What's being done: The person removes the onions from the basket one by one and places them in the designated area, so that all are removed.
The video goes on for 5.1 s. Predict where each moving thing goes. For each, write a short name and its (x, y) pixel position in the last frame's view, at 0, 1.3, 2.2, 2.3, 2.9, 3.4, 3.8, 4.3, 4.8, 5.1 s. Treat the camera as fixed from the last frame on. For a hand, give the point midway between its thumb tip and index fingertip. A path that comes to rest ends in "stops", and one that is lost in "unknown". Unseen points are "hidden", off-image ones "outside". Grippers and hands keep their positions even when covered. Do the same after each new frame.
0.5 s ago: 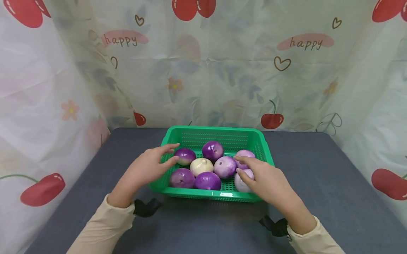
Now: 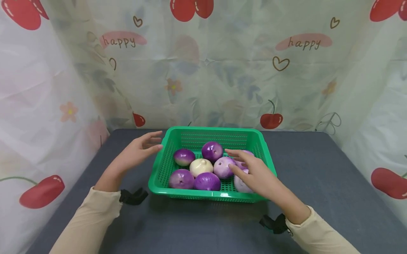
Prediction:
purple onion: (207, 183) (207, 183) (207, 182) (207, 182) (207, 181) (205, 174) (208, 162) (224, 146) (258, 134) (275, 131)
left hand: (164, 139) (164, 148) stops
right hand: (225, 158) (207, 173) (207, 179) (207, 179) (207, 178) (204, 169) (209, 158) (227, 141) (256, 132) (273, 129)

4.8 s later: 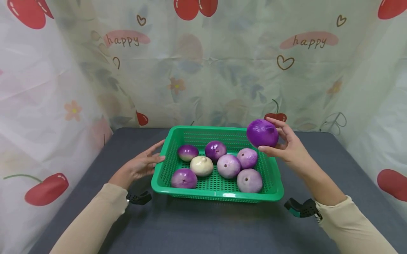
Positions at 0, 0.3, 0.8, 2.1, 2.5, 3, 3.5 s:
purple onion: (262, 134) (279, 131) (290, 134) (286, 152) stops
right hand: (260, 132) (278, 129) (288, 132) (285, 149) stops

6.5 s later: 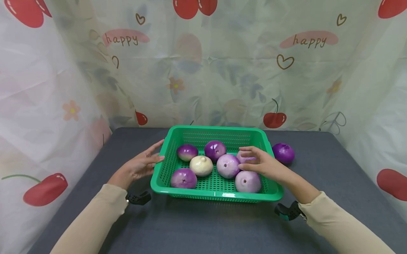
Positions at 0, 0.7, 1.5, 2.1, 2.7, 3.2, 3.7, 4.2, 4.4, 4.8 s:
purple onion with pale underside: (248, 182) (243, 184) (234, 184) (232, 184) (233, 178) (245, 163) (258, 156) (266, 153) (271, 153) (281, 146)
right hand: (238, 157) (233, 167) (230, 181) (228, 180) (231, 174) (243, 162) (254, 156) (264, 152) (268, 149) (280, 144)

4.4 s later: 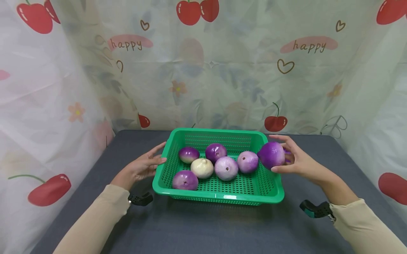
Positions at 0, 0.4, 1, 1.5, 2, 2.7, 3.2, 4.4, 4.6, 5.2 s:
purple onion with pale underside: (272, 155) (281, 149) (298, 142) (310, 145) (312, 148) (308, 155) stops
right hand: (268, 152) (280, 147) (296, 142) (304, 142) (310, 147) (307, 153) stops

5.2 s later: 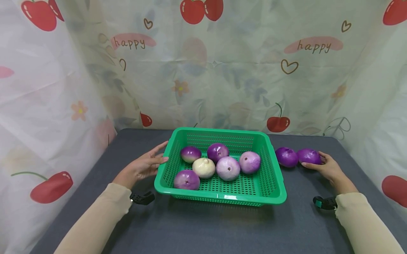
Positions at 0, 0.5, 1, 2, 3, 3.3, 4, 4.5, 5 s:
purple onion with pale underside: (228, 169) (228, 169) (228, 169) (228, 169) (227, 171) (227, 173) (227, 175) (227, 176) (222, 154)
right hand: (309, 156) (310, 140) (287, 122) (224, 138) (221, 159) (222, 167) (223, 170) (223, 169) (221, 151)

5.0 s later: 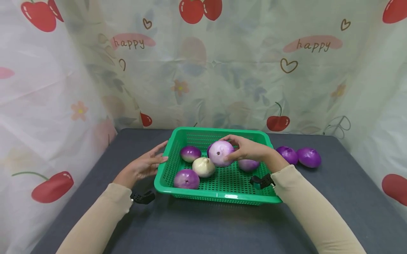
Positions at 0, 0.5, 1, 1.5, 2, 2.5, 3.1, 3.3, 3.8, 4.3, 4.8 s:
purple onion with pale underside: (222, 154) (237, 141) (254, 141) (268, 140) (283, 138) (297, 134) (319, 134) (327, 135) (337, 147) (337, 157) (334, 160)
right hand: (221, 150) (233, 138) (251, 138) (267, 129) (282, 133) (296, 133) (317, 132) (324, 132) (333, 144) (333, 154) (331, 157)

